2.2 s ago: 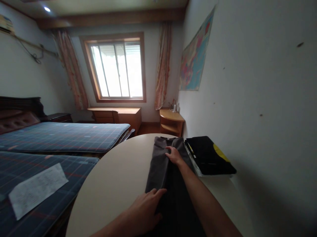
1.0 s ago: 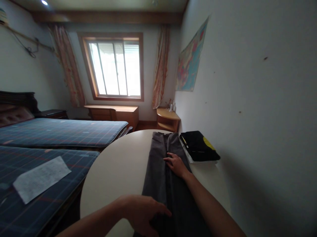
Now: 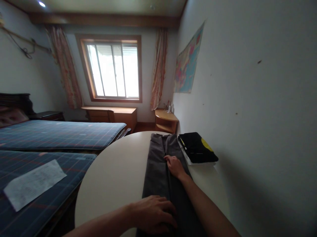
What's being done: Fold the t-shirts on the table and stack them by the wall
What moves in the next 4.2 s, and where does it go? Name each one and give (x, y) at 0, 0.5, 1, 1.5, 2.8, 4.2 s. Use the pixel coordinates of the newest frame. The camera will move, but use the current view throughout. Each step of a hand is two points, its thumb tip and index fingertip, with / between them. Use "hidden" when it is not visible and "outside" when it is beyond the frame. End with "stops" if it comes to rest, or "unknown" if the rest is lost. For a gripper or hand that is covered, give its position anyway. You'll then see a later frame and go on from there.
dark gray t-shirt: (164, 181) (165, 178) (165, 178) (165, 174) (161, 171) (161, 173)
left hand: (169, 235)/(178, 229) (170, 234)/(184, 218) (147, 161)/(149, 157) (150, 157)/(151, 153) outside/(165, 210) (138, 201)/(146, 197)
right hand: (167, 160)/(164, 159) (165, 157)/(163, 153) (177, 163)/(176, 158) (174, 162)/(175, 156) (164, 219)/(161, 192) (200, 223)/(180, 211)

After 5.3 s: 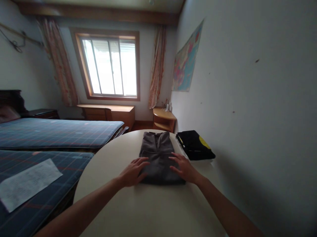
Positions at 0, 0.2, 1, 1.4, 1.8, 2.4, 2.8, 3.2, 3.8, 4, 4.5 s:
dark gray t-shirt: (158, 160) (159, 160) (155, 189) (156, 187) (156, 180) (156, 169) (155, 172) (154, 172) (155, 172) (155, 172) (156, 163)
left hand: (145, 173)/(149, 163) (143, 183)/(148, 179) (143, 189)/(149, 183) (142, 188)/(145, 181) (144, 162)/(145, 159) (143, 141)/(145, 138) (140, 145)/(142, 143) (148, 147)/(149, 141) (146, 147)/(146, 142) (145, 148)/(146, 145) (145, 139)/(146, 136)
right hand: (171, 167)/(170, 158) (172, 186)/(166, 178) (170, 200)/(168, 197) (172, 189)/(173, 185) (171, 162)/(169, 162) (165, 138)/(163, 137) (166, 143)/(162, 142) (159, 144)/(159, 143) (164, 147)/(163, 143) (165, 148)/(163, 144) (168, 139)/(165, 136)

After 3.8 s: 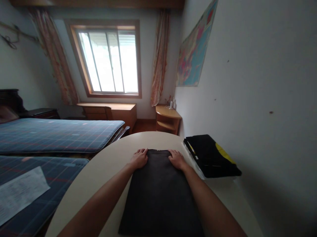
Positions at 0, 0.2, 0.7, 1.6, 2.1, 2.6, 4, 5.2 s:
dark gray t-shirt: (158, 190) (159, 189) (160, 182) (164, 206) (166, 200) (166, 196) (160, 203) (159, 207)
left hand: (147, 156)/(148, 149) (146, 156)/(147, 152) (145, 147)/(147, 142) (146, 202)/(159, 180) (164, 169)/(165, 166) (166, 169)/(167, 166) (122, 209)/(137, 203) (148, 187)/(147, 174)
right hand: (169, 156)/(168, 150) (170, 156)/(168, 151) (175, 146)/(171, 143) (186, 188)/(176, 180) (183, 184)/(188, 162) (182, 175)/(181, 171) (193, 215)/(179, 207) (155, 190)/(158, 179)

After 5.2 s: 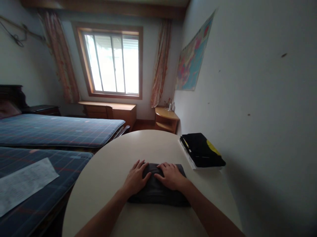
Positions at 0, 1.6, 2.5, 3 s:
dark gray t-shirt: (158, 186) (201, 144) (204, 145) (204, 145)
left hand: (149, 173)/(148, 163) (139, 169)/(140, 162) (148, 178)/(152, 165) (150, 181)/(153, 167)
right hand: (155, 174)/(157, 167) (199, 134)/(204, 134) (166, 163)/(169, 153) unknown

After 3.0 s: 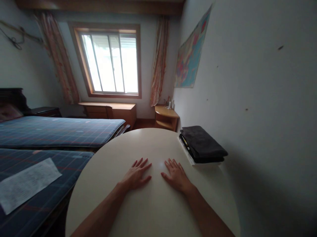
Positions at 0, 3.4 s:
dark gray t-shirt: (203, 141) (203, 131)
left hand: (150, 178)/(152, 164) outside/(154, 212)

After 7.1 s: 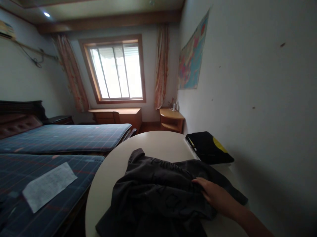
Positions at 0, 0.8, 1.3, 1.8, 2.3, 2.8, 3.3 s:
dark gray t-shirt: (161, 192) (164, 189) (161, 195) (146, 166) (159, 206) (155, 166) (157, 160)

